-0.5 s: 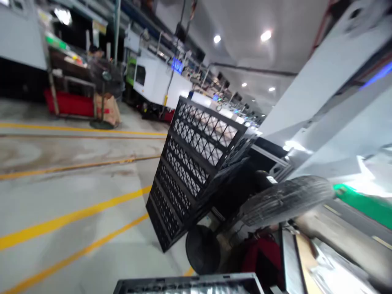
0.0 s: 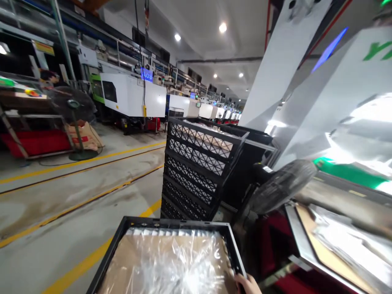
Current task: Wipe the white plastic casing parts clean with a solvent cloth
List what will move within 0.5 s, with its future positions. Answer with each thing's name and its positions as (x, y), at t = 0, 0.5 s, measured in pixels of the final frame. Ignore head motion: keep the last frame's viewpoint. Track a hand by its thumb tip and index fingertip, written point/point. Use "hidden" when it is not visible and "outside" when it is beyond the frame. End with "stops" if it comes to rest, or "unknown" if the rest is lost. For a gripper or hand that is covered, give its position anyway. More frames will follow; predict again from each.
black crate with plastic-wrapped cardboard-topped contents: (170, 263) (153, 257)
right hand: (227, 269)/(233, 278) (191, 267)/(191, 271)

